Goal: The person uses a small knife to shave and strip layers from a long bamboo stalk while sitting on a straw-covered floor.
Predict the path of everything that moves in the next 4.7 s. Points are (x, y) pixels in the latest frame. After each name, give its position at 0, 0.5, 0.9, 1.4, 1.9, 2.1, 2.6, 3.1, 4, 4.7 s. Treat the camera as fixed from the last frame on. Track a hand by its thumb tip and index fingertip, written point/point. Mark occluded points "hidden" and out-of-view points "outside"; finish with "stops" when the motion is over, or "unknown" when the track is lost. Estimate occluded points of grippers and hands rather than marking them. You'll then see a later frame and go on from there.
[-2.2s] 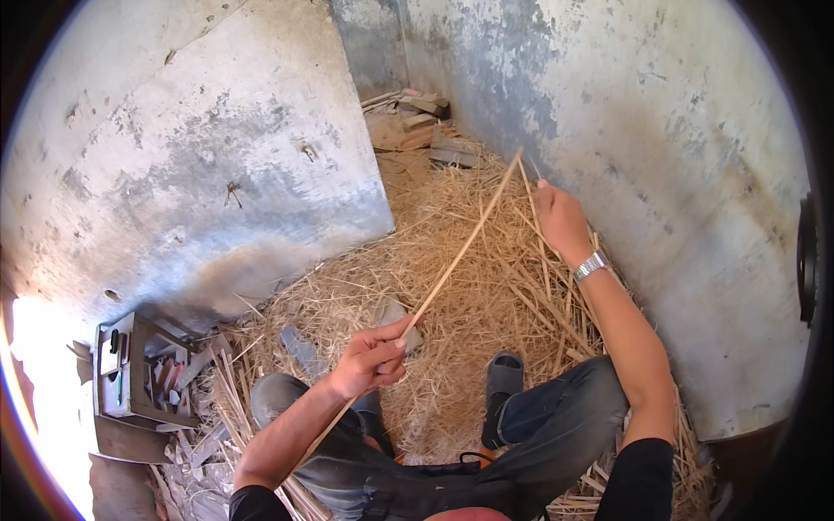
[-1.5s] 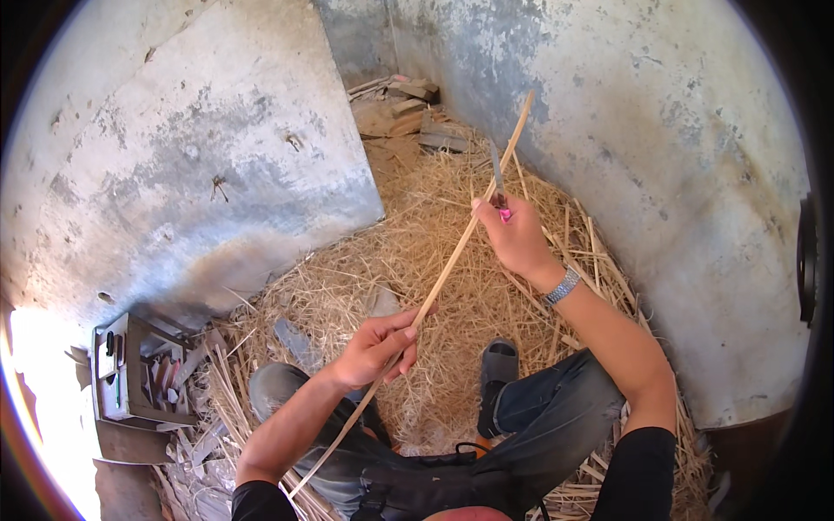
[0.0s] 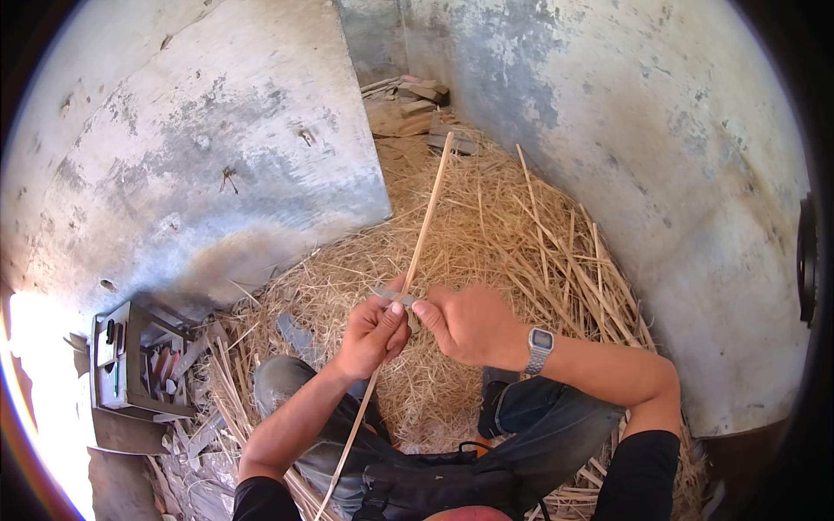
long bamboo strip: (395, 319) (391, 324) (400, 314) (394, 324) (419, 332) (399, 310) (418, 320) (395, 320) (375, 317) (380, 333)
small knife with pink handle: (410, 301) (410, 298) (413, 298) (432, 251) (527, 181) (556, 159) (495, 206) (433, 269) (444, 217) (463, 198)
left hand: (399, 304)/(410, 276) (400, 312)/(412, 281) (406, 313)/(417, 280) (397, 322)/(412, 286) (402, 358)/(428, 318) (389, 325)/(415, 293) (421, 315)/(440, 300) (401, 307)/(420, 292) (382, 296)/(395, 271) (392, 316)/(401, 289)
right hand: (419, 309)/(443, 316) (417, 306)/(444, 308) (420, 304)/(446, 304) (435, 260)/(459, 264) (531, 172)/(536, 205) (558, 166)/(556, 198) (476, 218)/(476, 218) (439, 282)/(464, 287) (442, 230)/(470, 235) (462, 204)/(483, 217)

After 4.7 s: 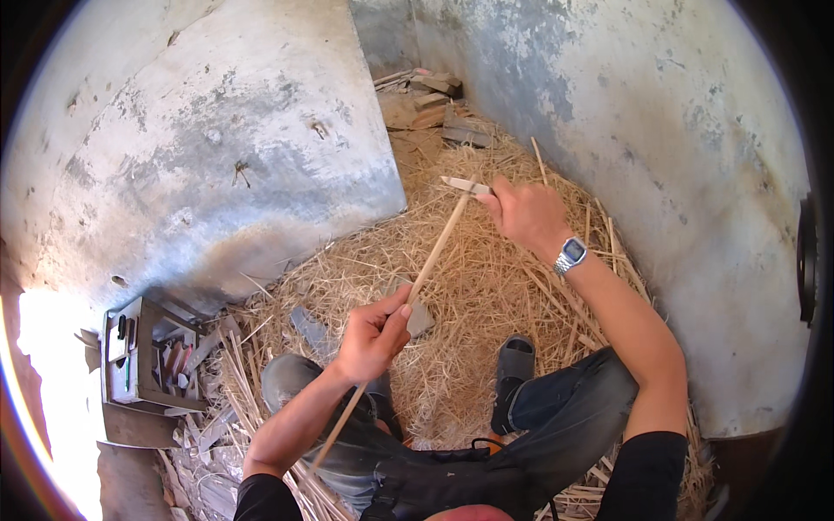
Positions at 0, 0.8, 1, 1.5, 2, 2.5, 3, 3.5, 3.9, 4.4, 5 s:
long bamboo strip: (395, 328) (413, 319) (416, 314) (418, 319) (421, 316) (399, 314) (417, 314) (413, 316) (423, 321) (412, 309) (437, 314)
small knife with pink handle: (480, 190) (506, 181) (513, 178) (488, 203) (491, 191) (425, 278) (519, 179) (457, 259) (474, 242) (503, 214) (508, 204)
left hand: (407, 311)/(417, 284) (408, 320)/(432, 305) (408, 315)/(433, 299) (418, 319)/(441, 299) (415, 319)/(444, 300) (400, 308)/(425, 286) (408, 321)/(436, 298) (410, 314)/(436, 297) (406, 335)/(435, 311) (403, 305)/(433, 288) (429, 320)/(449, 299)
right hand: (479, 197)/(500, 210) (540, 177)/(536, 203) (521, 186)/(522, 206) (497, 216)/(511, 229) (504, 201)/(511, 218) (448, 276)/(452, 274) (490, 193)/(499, 205) (473, 262)/(494, 272) (492, 238)/(510, 251) (480, 222)/(489, 237) (478, 229)/(483, 235)

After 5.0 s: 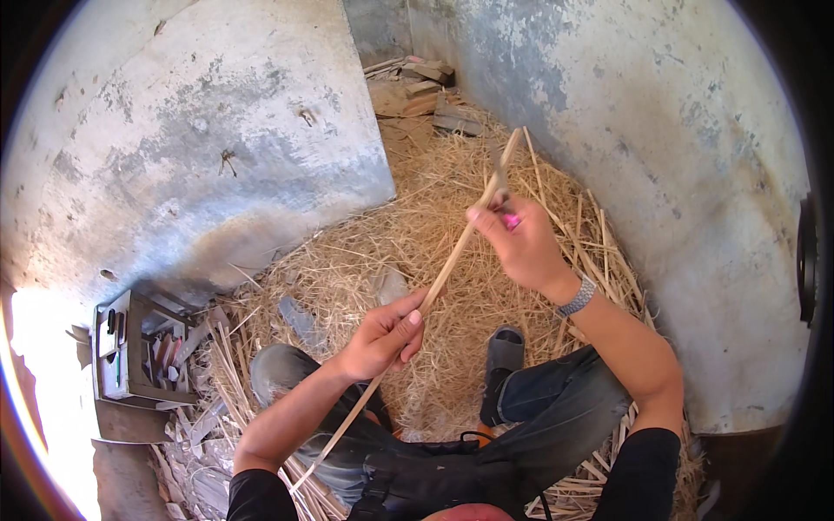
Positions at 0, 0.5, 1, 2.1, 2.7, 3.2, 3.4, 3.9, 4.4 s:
long bamboo strip: (426, 306) (438, 293) (427, 291) (419, 296) (417, 286) (419, 275) (421, 279) (416, 269) (425, 276)
small knife with pink handle: (502, 193) (527, 165) (476, 207) (448, 243) (447, 229) (440, 229) (472, 181) (448, 210) (451, 242)
left hand: (418, 312)/(439, 290) (422, 325)/(441, 293) (415, 319)/(430, 285) (410, 322)/(423, 289) (417, 303)/(430, 270) (414, 297)/(430, 262) (416, 298)/(429, 263) (412, 296)/(423, 262) (425, 297)/(425, 267)
right hand: (470, 219)/(475, 224) (536, 174)/(532, 189) (484, 216)/(491, 234) (460, 251)/(467, 262) (462, 231)/(465, 247) (455, 235)/(457, 251) (483, 191)/(488, 222) (459, 221)/(461, 241) (444, 264)/(457, 267)

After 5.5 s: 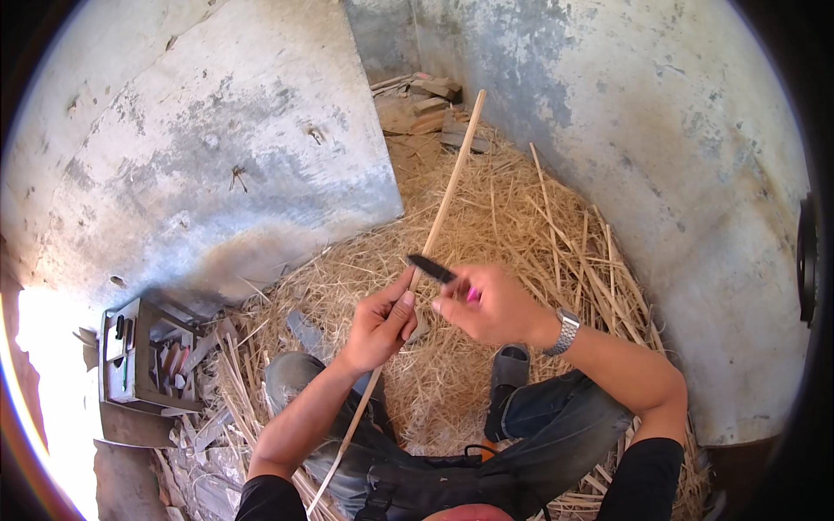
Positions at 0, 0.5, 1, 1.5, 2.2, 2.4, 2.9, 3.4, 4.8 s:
long bamboo strip: (412, 287) (430, 297) (419, 293) (415, 286) (451, 287) (440, 284) (436, 264) (436, 272) (435, 244)
small knife with pink handle: (446, 276) (488, 193) (419, 277) (420, 270) (521, 177) (474, 217) (421, 280) (459, 246) (409, 299)
left hand: (413, 297)/(418, 268) (428, 317)/(437, 283) (419, 307)/(429, 278) (414, 302)/(424, 269) (425, 340)/(438, 305) (422, 331)/(433, 299) (414, 318)/(427, 287) (429, 319)/(429, 286) (408, 302)/(423, 299)
right hand: (440, 296)/(448, 300) (496, 204)/(504, 224) (433, 284)/(440, 294) (434, 277)/(439, 286) (525, 189)/(523, 207) (481, 230)/(480, 242) (436, 283)/(432, 295) (445, 271)/(456, 274) (427, 304)/(436, 315)

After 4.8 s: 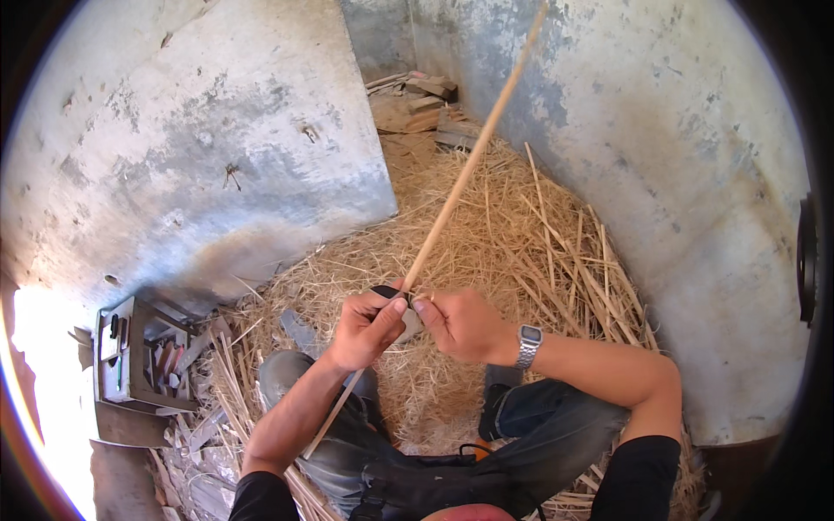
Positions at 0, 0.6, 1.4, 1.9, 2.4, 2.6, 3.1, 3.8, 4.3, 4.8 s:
long bamboo strip: (430, 244) (427, 247) (480, 296) (426, 320) (404, 324) (406, 322) (409, 343) (410, 338) (397, 344) (399, 348)
small knife with pink handle: (404, 298) (530, 199) (596, 178) (465, 251) (422, 299) (416, 307) (506, 188) (487, 249) (465, 242) (487, 231)
left hand: (403, 302)/(418, 299) (373, 317)/(405, 312) (403, 389)/(426, 374) (427, 333)/(443, 320) (410, 314)/(427, 307) (411, 316)/(426, 311) (403, 360)/(423, 334) (423, 326)/(439, 299) (412, 323)/(425, 302) (403, 351)/(419, 321)
right hand: (421, 304)/(431, 314) (514, 212)/(526, 214) (568, 167)/(551, 185) (438, 278)/(444, 286) (433, 307)/(451, 314) (423, 316)/(444, 314) (507, 198)/(524, 223) (461, 249)/(467, 254) (454, 262)/(487, 273) (530, 181)/(540, 220)

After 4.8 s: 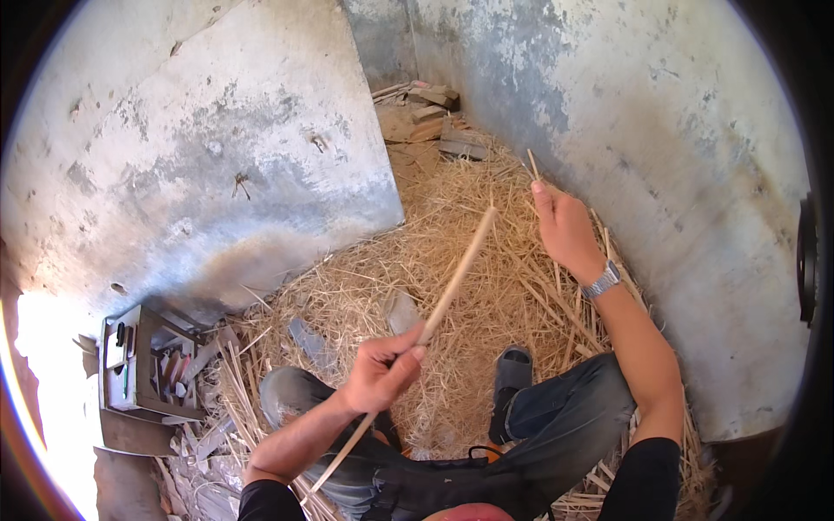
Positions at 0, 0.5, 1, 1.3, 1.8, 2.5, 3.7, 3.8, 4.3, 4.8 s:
long bamboo strip: (414, 349) (421, 338) (425, 336) (416, 336) (394, 339) (415, 335) (413, 348) (413, 348) (402, 335) (406, 334)
small knife with pink handle: (497, 233) (523, 219) (528, 224) (456, 265) (473, 203) (503, 236) (497, 200) (498, 201) (422, 294) (517, 178)
left hand: (418, 352)/(433, 322) (420, 338)/(444, 319) (423, 334)/(455, 320) (425, 323)/(444, 300) (405, 321)/(420, 293) (425, 325)/(438, 294) (432, 333)/(442, 301) (437, 335)/(445, 303) (424, 320)/(428, 287) (418, 319)/(434, 290)
right hand: (536, 185)/(546, 222) (484, 241)/(487, 238) (492, 243)/(504, 248) (467, 276)/(486, 283) (477, 211)/(504, 240) (473, 244)/(483, 240) (505, 214)/(506, 225) (507, 213)/(507, 224) (434, 302)/(449, 309) (519, 189)/(514, 219)

